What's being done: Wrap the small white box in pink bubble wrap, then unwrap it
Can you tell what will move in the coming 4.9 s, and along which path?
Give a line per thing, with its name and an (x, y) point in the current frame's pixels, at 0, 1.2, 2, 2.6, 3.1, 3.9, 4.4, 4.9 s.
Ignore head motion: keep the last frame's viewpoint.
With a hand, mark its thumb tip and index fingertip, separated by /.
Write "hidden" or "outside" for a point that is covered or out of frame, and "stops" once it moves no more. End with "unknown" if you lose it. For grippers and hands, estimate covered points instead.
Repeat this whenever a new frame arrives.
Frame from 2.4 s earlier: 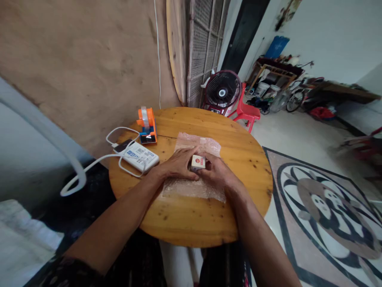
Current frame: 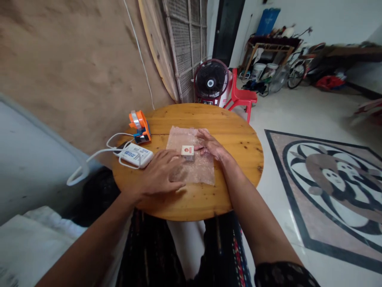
pink bubble wrap sheet: (190, 156) (192, 146) (190, 145) (188, 147) (188, 145) (188, 145) (190, 145) (191, 144)
left hand: (183, 181)/(186, 160) (185, 147)/(183, 150) (187, 147)/(183, 149) (180, 146)/(172, 151) (178, 151)/(172, 154) (182, 148)/(180, 145) (185, 149)/(184, 140) (187, 149)/(188, 150)
right hand: (197, 142)/(198, 129) (199, 134)/(194, 136) (190, 146)/(193, 130) (190, 146)/(188, 137) (190, 147)/(190, 131) (190, 147)/(189, 133) stops

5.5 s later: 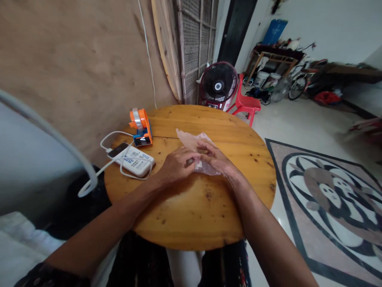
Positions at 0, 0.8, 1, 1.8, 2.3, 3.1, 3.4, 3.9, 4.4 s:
pink bubble wrap sheet: (199, 152) (200, 151) (199, 151) (200, 152) (200, 152) (195, 151) (193, 154) (191, 147) (189, 149)
left hand: (196, 162)/(201, 159) (195, 165)/(199, 166) (195, 165)/(200, 166) (194, 165)/(202, 166) (194, 165)/(201, 166) (194, 165)/(202, 165) (193, 163)/(200, 153) (194, 162)/(201, 145) (193, 161)/(196, 146)
right hand: (196, 156)/(195, 143) (201, 147)/(201, 140) (209, 151)/(209, 143) (210, 163)/(216, 167) (212, 162)/(219, 167) (198, 158)/(209, 158) (193, 157)/(203, 154) (196, 161)/(206, 140) (201, 168)/(200, 141)

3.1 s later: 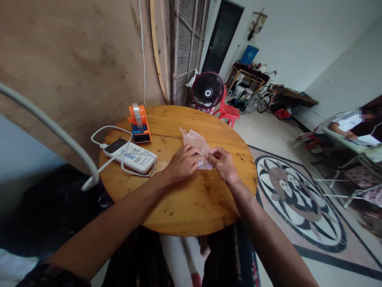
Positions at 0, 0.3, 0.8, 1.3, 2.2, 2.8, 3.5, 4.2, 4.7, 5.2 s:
left hand: (197, 161)/(202, 162) (196, 160)/(202, 150) (196, 158)/(203, 143) (196, 157)/(198, 144) (195, 161)/(197, 150) (194, 161)/(197, 159) stops
right hand: (204, 154)/(210, 155) (199, 153)/(205, 152) (200, 157)/(207, 139) (204, 163)/(203, 140) (207, 159)/(203, 140) (195, 136)/(190, 125) (201, 135)/(198, 131) (196, 134)/(193, 136) (198, 134)/(198, 136) (198, 135)/(198, 135)

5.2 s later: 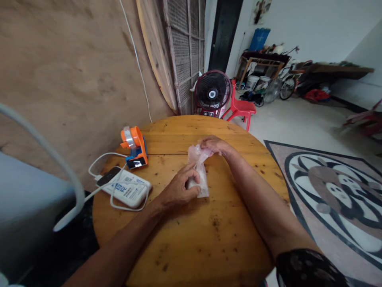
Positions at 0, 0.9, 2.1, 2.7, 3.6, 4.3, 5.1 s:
pink bubble wrap sheet: (199, 167) (200, 166) (196, 169) (198, 169) (196, 165) (196, 185) (193, 185)
right hand: (200, 148)/(200, 148) (202, 136)/(203, 144) (194, 149)/(193, 152) (195, 151)/(197, 151) (191, 148)/(189, 142) (192, 180)/(185, 162) (194, 190)/(185, 172)

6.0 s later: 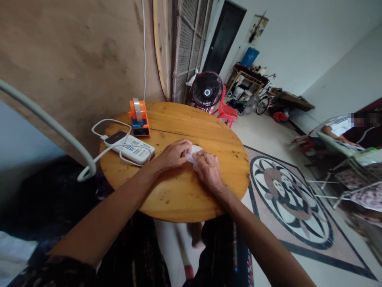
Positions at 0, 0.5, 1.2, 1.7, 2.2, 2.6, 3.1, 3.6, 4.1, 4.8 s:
left hand: (186, 156)/(189, 156) (183, 159)/(190, 155) (190, 156)/(191, 150) (194, 154)/(194, 147) (193, 150)/(195, 145) (194, 151)/(195, 144) (196, 153)/(197, 145) (193, 151)/(194, 150) stops
right hand: (198, 164)/(192, 156) (198, 164)/(192, 155) (194, 163)/(195, 149) (193, 158)/(192, 147) (192, 154)/(192, 142) (198, 149)/(195, 142) (197, 143)/(195, 146) (194, 148)/(189, 150) stops

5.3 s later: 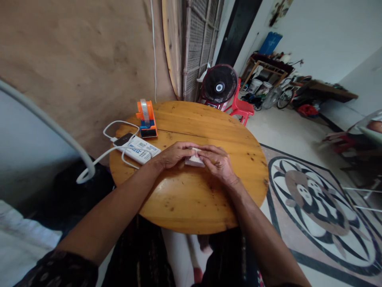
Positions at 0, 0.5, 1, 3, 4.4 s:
right hand: (201, 157)/(195, 154) (203, 157)/(199, 149) (201, 162)/(203, 144) (207, 164)/(206, 148) (210, 154)/(203, 155)

